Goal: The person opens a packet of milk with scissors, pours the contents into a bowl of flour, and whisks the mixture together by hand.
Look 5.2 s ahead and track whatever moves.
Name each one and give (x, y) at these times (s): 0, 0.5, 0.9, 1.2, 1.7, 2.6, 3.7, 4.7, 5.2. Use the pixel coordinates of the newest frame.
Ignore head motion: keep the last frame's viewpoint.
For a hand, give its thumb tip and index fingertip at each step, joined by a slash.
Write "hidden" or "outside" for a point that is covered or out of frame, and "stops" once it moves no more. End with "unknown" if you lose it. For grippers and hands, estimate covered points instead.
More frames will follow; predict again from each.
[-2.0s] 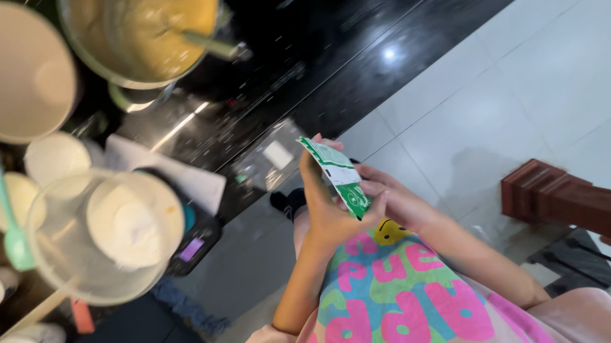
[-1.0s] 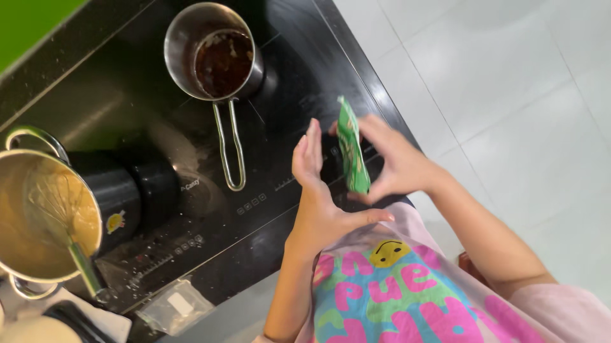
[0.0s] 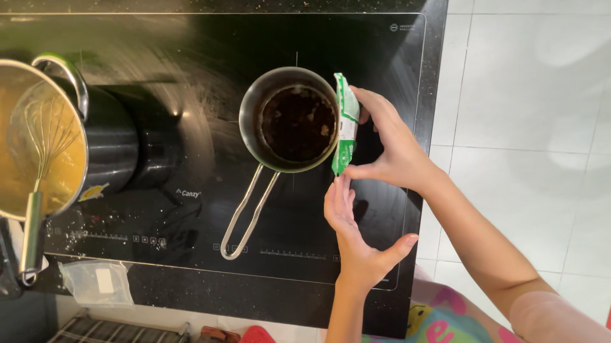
green and white milk packet: (346, 124) (300, 103) (300, 103) hidden hidden hidden hidden hidden hidden
metal whisk: (36, 187) (36, 187) (36, 187) (36, 187) (36, 187) (119, 263) outside outside outside
left hand: (412, 236)/(334, 182) (368, 243)/(289, 215) (234, 317)/(181, 329) outside outside outside outside outside outside
right hand: (343, 174)/(349, 90) (333, 191)/(345, 122) (241, 305)/(229, 298) outside (119, 263)/(102, 231) (165, 252)/(178, 249) outside outside outside

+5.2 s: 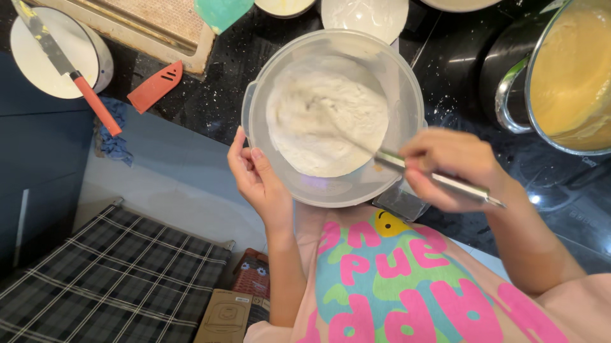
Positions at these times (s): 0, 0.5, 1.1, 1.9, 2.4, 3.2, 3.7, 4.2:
metal whisk: (380, 155) (378, 172) (382, 150) (422, 138) (398, 141) (418, 109) (405, 108) (382, 106)
left hand: (256, 152)/(242, 132) (253, 151)/(237, 132) (257, 152)/(240, 131) (257, 150)/(240, 129) (249, 157)/(230, 138) (335, 187)/(331, 178) (335, 185)/(333, 176) (329, 181)/(321, 171)
right hand: (418, 172)/(433, 172) (429, 176)/(440, 177) (442, 159)/(451, 159) (490, 130)/(495, 139) (448, 137)/(459, 136) (477, 102)/(492, 107) (459, 102)/(470, 107) (414, 119)/(436, 96)

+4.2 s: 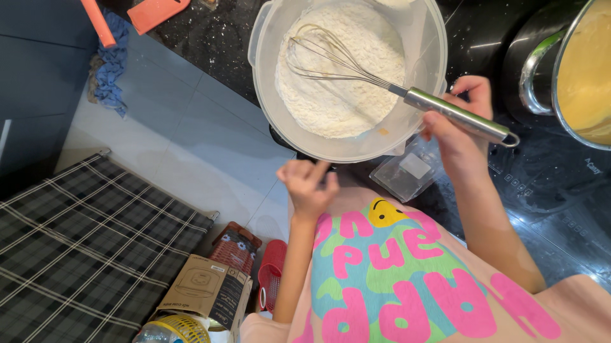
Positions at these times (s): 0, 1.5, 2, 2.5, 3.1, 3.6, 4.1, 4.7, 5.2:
metal whisk: (401, 92) (442, 92) (409, 83) outside stops
clear plastic mixing bowl of flour: (348, 67) (403, 65) (384, 52) (400, 38) stops
blue and black kitchen scale: (310, 152) (243, 148) (224, 164) (181, 138) (55, 134) outside outside outside outside
left hand: (331, 170)/(325, 158) (198, 200)/(191, 187) (183, 214)/(179, 202) (137, 191)/(137, 182) (52, 197)/(59, 193) outside outside outside outside
right hand: (428, 115)/(454, 96) (460, 128)/(471, 107) (428, 114)/(439, 94) (317, 144)/(314, 143) (131, 150)/(126, 140) outside outside outside outside

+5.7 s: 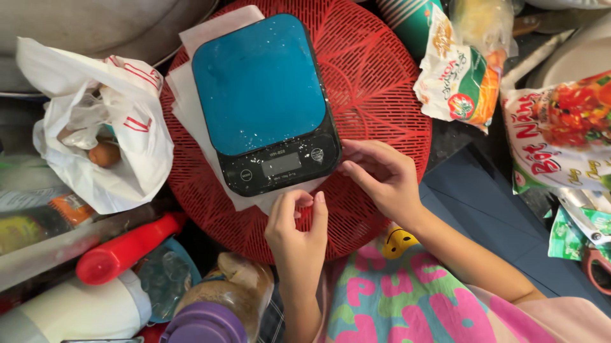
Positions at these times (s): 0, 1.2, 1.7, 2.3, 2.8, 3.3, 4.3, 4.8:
left hand: (318, 195)/(308, 200) outside outside outside/(604, 272) outside/(605, 274) outside/(607, 275) stops
right hand: (349, 167)/(346, 141) outside outside outside outside outside outside outside

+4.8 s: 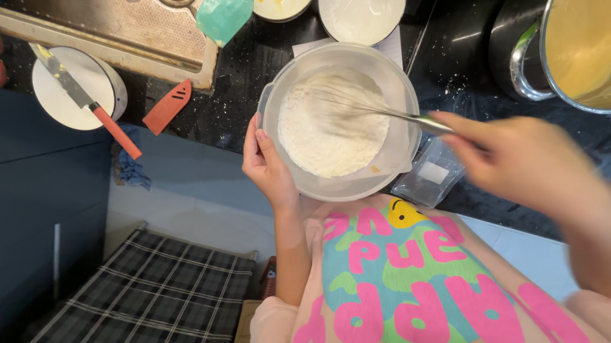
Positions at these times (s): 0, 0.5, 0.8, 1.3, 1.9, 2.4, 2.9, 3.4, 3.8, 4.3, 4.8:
metal whisk: (406, 116) (423, 125) (429, 112) (374, 126) (418, 119) (427, 126) (409, 137) (387, 128) (424, 123) (380, 133) (407, 103)
clear plastic mixing bowl of flour: (341, 122) (335, 121) (338, 120) (336, 115) (333, 110) (331, 111) (331, 113) stops
left hand: (260, 131)/(258, 112) (255, 131)/(251, 113) (257, 131)/(253, 112) (257, 128)/(252, 110) (253, 126)/(248, 108) (251, 125)/(246, 107) (251, 126)/(247, 107) (248, 127)/(245, 109) stops
right hand: (448, 156)/(436, 131) (449, 151)/(434, 128) (453, 145)/(440, 122) (406, 144)/(393, 120) (472, 134)/(457, 107) (425, 124)/(437, 130) (424, 119)/(425, 126) (415, 116)/(423, 124) (417, 113)/(426, 125) (407, 121)/(417, 131) (423, 111)/(430, 120)

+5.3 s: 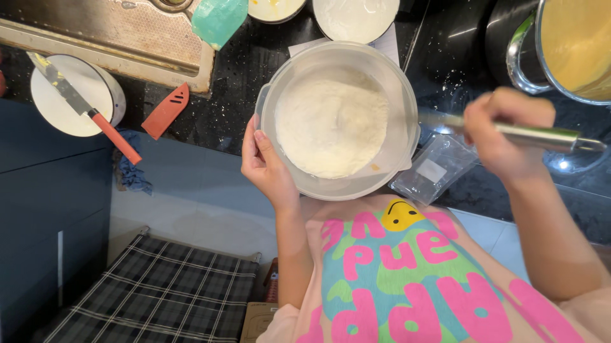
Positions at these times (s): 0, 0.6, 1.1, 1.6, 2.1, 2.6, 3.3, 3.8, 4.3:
metal whisk: (444, 120) (451, 115) (408, 145) (419, 115) (451, 128) (411, 148) (458, 113) (379, 147) (438, 134)
right hand: (437, 119)/(446, 131) (449, 116)/(457, 131) (434, 128)/(439, 135) (436, 119)/(444, 133) (446, 124)/(455, 137) (428, 132)/(435, 138) (452, 113)/(457, 124) (379, 151)/(408, 153) (452, 111)/(471, 128)

